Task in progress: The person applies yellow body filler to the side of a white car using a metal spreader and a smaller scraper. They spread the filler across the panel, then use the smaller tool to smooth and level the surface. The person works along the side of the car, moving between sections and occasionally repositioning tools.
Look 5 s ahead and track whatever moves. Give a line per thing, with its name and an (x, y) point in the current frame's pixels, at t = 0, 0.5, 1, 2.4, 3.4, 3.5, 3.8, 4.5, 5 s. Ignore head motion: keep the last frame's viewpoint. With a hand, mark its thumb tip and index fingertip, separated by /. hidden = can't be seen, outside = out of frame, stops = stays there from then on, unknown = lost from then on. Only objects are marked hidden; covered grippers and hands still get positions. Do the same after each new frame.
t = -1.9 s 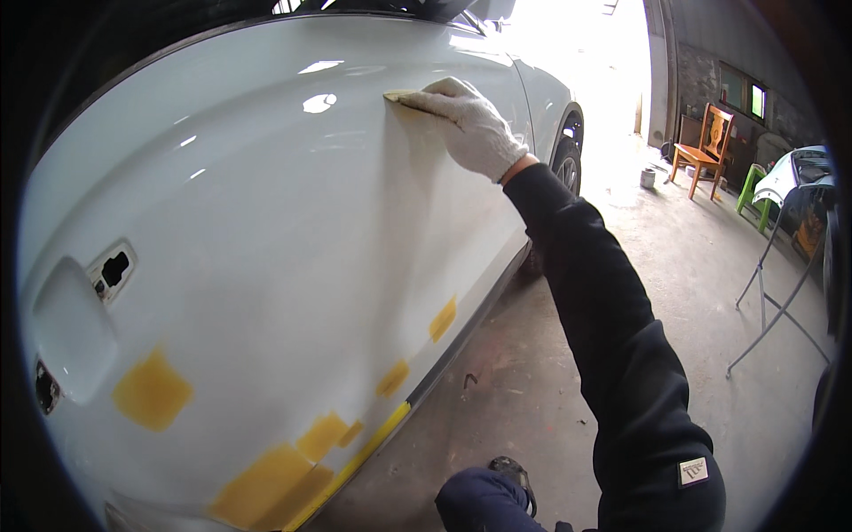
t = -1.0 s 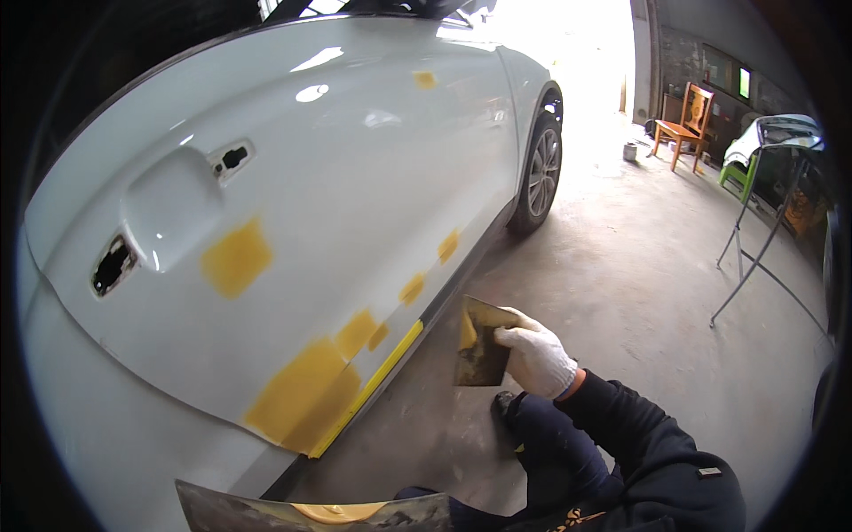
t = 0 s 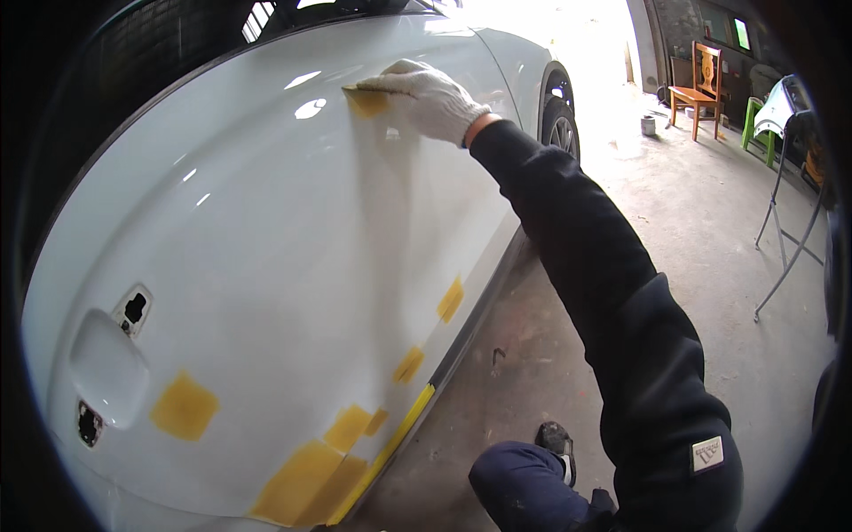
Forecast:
small metal scraper: (369, 92) (413, 229) outside outside hidden hidden hidden hidden hidden
right hand: (394, 97)/(362, 88) (428, 237)/(385, 211) outside outside unknown

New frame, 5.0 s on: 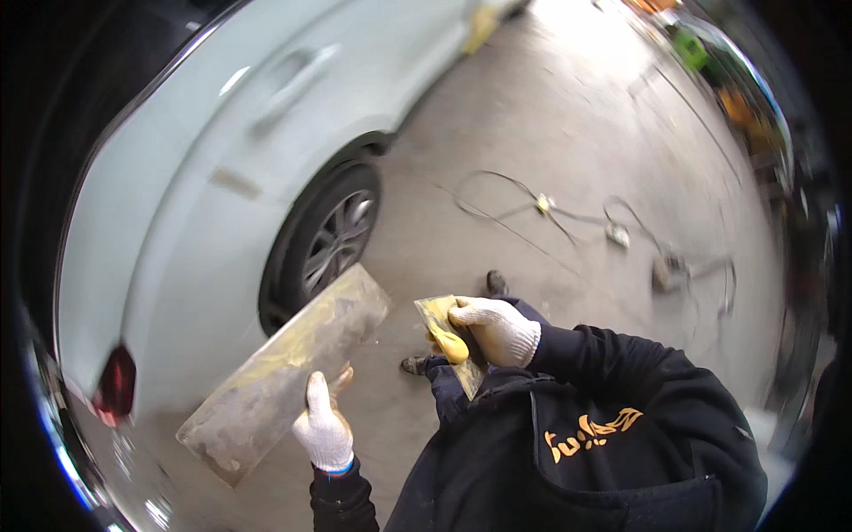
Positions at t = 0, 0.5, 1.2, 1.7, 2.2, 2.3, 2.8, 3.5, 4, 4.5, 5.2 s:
small metal scraper: (451, 340) (645, 280) (613, 326) (630, 307) (671, 283) (674, 286) (533, 394) (219, 499) (139, 442) (91, 358) (64, 271)
long metal spreader: (285, 374) (613, 243) (583, 313) (610, 289) (655, 259) (661, 262) (500, 390) (213, 499) (137, 446) (87, 351) (63, 264)
small scraper with yellow filler patch: (545, 205) (545, 205) (522, 212) (537, 208) (575, 239) (584, 273) outside hidden hidden (121, 426) (98, 355)
left hand: (320, 380)/(322, 366) (615, 272)/(613, 274) (534, 203)/(522, 191) (526, 210)/(524, 210) (562, 261)/(558, 253) (570, 297)/(566, 283) outside outside (235, 500)/(238, 496) (129, 438)/(130, 434) (102, 359)/(104, 356)
right hand: (455, 314)/(431, 318) (656, 272)/(647, 263) (620, 326)/(614, 326) (641, 306)/(635, 305) (685, 279)/(676, 270) (688, 276)/(679, 266) (551, 380)/(526, 373) (207, 489)/(206, 487) (131, 433)/(131, 430) (87, 351)/(88, 346) (62, 266)/(64, 262)

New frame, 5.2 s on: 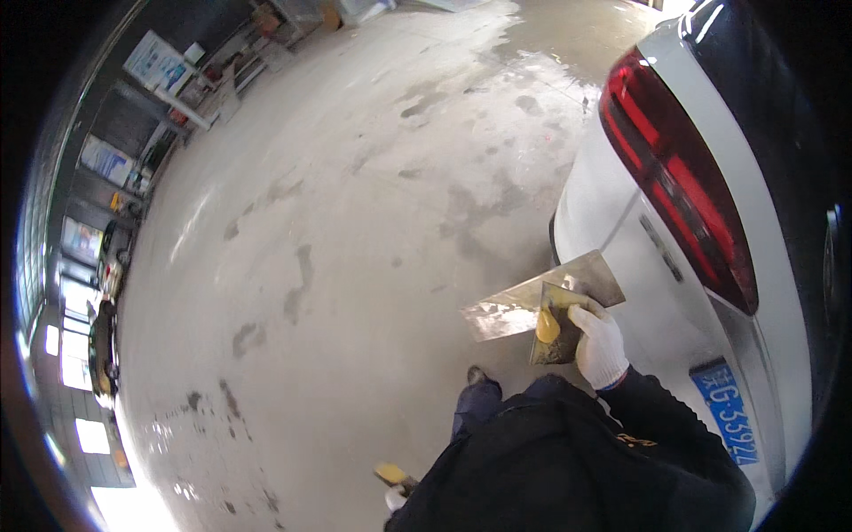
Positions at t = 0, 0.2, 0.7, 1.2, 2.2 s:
small metal scraper: (556, 325) (562, 326) (516, 256) (543, 225) (595, 182)
long metal spreader: (541, 299) (558, 288) (533, 221) (598, 201) (619, 223)
small scraper with yellow filler patch: (395, 477) (310, 366) (308, 353) (310, 156) (736, 68)
left hand: (401, 482)/(405, 475) (308, 385)/(313, 382) (310, 352)/(320, 353) (309, 153)/(318, 156) (745, 69)/(744, 82)
right hand: (575, 311)/(558, 298) (580, 313)/(564, 301) (543, 241)/(534, 240) (620, 221)/(610, 204) (601, 200)/(605, 213)

